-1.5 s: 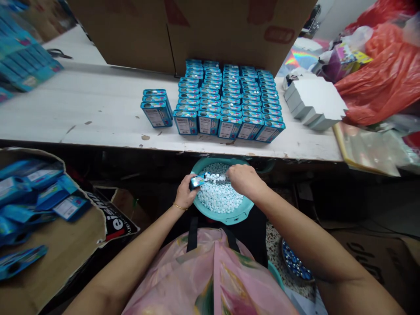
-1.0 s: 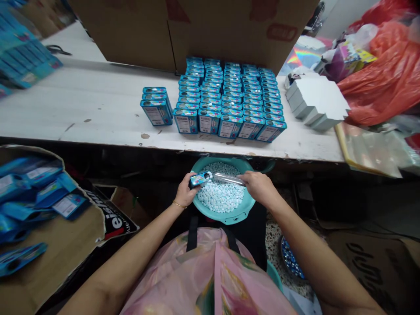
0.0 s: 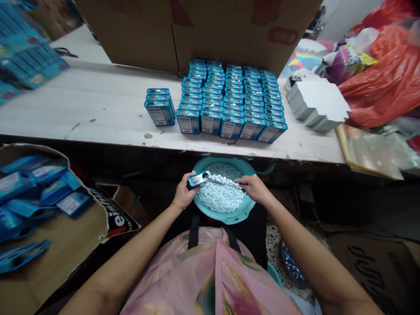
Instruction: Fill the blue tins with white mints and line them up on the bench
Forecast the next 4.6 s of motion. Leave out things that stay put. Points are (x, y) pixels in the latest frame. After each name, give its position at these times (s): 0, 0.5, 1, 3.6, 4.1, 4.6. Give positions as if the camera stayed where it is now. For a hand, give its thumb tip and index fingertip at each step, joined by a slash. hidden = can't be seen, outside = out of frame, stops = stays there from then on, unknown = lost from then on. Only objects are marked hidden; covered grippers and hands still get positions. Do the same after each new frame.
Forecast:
blue mint tin: (198, 179) (202, 181) (207, 183) (162, 113) stops
blue mint tin: (73, 204) (73, 204) (73, 204) (73, 204) (67, 211) (52, 211)
left hand: (199, 186)/(195, 176) (201, 188)/(200, 177) (207, 188)/(202, 177) (86, 153)/(65, 148) (65, 206)/(50, 213) (30, 231)/(6, 218)
right hand: (240, 186)/(232, 183) (235, 180)/(232, 182) (245, 190)/(239, 188) unknown

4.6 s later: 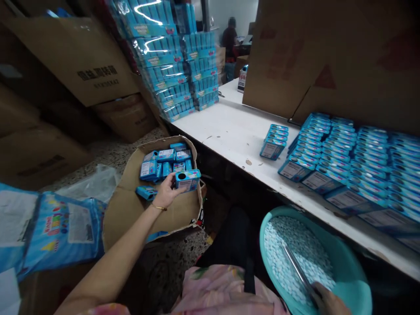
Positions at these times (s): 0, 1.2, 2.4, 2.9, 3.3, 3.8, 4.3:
metal scoop: hidden (303, 248) (345, 265) (352, 269) (305, 254) (293, 254) (334, 261)
blue mint tin: (188, 180) (270, 218) (288, 232) (293, 234) (278, 217) (275, 211) (284, 225)
left hand: (186, 189)/(181, 175) (277, 227)/(273, 212) (296, 244)/(304, 236) (297, 243)/(303, 232) (285, 226)/(280, 212) (282, 219)/(276, 205) (290, 235)/(294, 224)

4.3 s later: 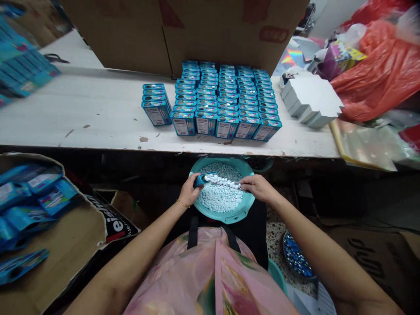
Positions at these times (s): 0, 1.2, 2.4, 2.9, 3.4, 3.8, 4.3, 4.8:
metal scoop: (226, 183) (217, 195) (230, 180) (222, 196) (222, 184) (223, 179) (235, 177) (234, 184)
blue mint tin: (200, 180) (195, 175) (203, 181) (197, 177) (192, 175) (202, 182) (206, 185) (139, 136)
left hand: (201, 186)/(201, 176) (196, 180)/(190, 172) (201, 188)/(200, 177) (196, 184)/(191, 175) (192, 182)/(186, 173) (204, 188)/(203, 176) (198, 191)/(203, 180) (149, 146)/(132, 139)
right hand: (243, 187)/(240, 189) (221, 197)/(220, 198) (248, 180)/(244, 182) (228, 196)/(225, 195) (237, 187)/(233, 186) (240, 177)/(234, 179) (254, 177)/(246, 177) (249, 188)/(244, 187)

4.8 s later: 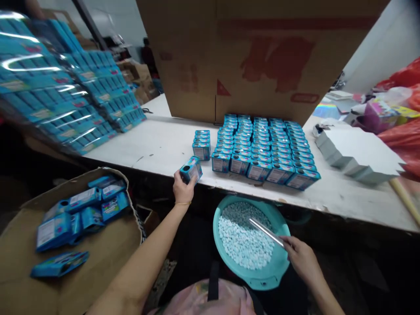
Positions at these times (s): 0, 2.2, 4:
metal scoop: (266, 232) hidden (248, 243)
blue mint tin: (191, 170) (204, 158) (204, 158)
blue mint tin: (60, 264) (216, 227) (231, 213)
left hand: (196, 178)/(185, 171) (210, 224)/(210, 218) (231, 220)/(229, 209)

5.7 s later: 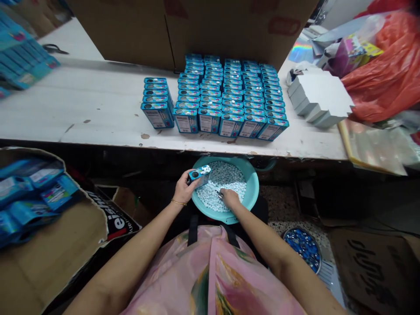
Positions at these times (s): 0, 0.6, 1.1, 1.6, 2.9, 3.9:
metal scoop: hidden (227, 178) (226, 181) (223, 195) (223, 182) (240, 191)
blue mint tin: (199, 175) (202, 175) (212, 180) (202, 179) (209, 181) (212, 177)
left hand: (199, 180)/(196, 171) (203, 181)/(201, 171) (212, 185)/(212, 175) (201, 185)/(199, 175) (210, 186)/(210, 176) (211, 184)/(208, 173)

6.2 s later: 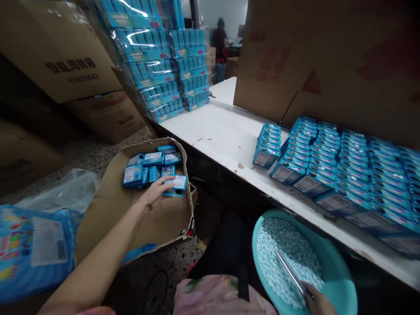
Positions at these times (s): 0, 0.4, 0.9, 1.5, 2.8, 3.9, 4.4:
metal scoop: (291, 274) (310, 268) (284, 256) (323, 268) (286, 261) (318, 269) (333, 273)
blue mint tin: (175, 186) (239, 273) (258, 267) (292, 244) (281, 234) (291, 250) (293, 242)
left hand: (175, 186)/(176, 179) (234, 280)/(243, 262) (252, 276)/(242, 246) (285, 249)/(285, 233) (279, 235)/(272, 221) (290, 254)/(296, 244) (288, 247)/(291, 235)
right hand: (305, 288)/(296, 282) (329, 290)/(317, 274) (289, 266)/(283, 259) (346, 300)/(331, 278) (294, 269)/(287, 263) (350, 294)/(334, 285) (358, 301)/(341, 284)

